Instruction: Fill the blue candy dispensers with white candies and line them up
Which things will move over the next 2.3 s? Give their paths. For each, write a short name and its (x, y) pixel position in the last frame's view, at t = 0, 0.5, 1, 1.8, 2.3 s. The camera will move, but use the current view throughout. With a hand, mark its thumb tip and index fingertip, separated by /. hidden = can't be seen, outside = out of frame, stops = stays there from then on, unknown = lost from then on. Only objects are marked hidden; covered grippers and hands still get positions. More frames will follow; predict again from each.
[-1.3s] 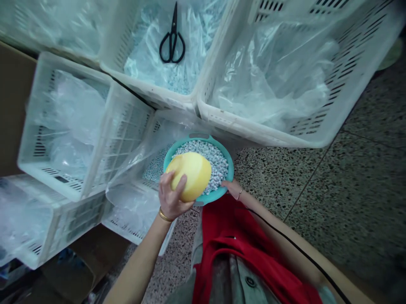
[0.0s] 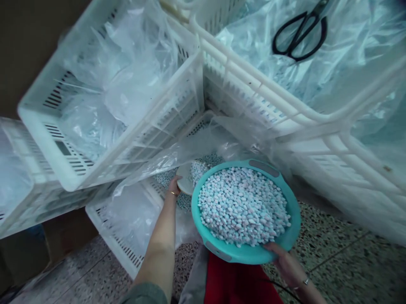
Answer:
yellow plastic scoop bowl: (191, 177) (165, 204) (248, 219) (253, 236) (174, 206)
left hand: (183, 171)/(185, 170) (147, 207)/(155, 190) (237, 242)/(237, 203) (249, 265)/(247, 241) (187, 231)/(154, 209)

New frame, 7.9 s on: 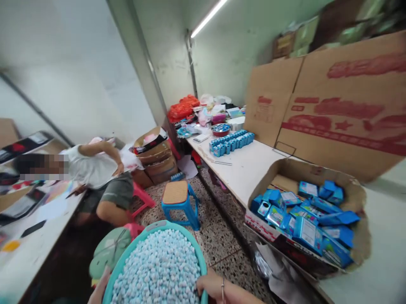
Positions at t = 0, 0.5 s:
teal plastic basket of white candies: (157, 272) (203, 168)
right hand: (198, 294)/(190, 277) (219, 180)/(218, 177)

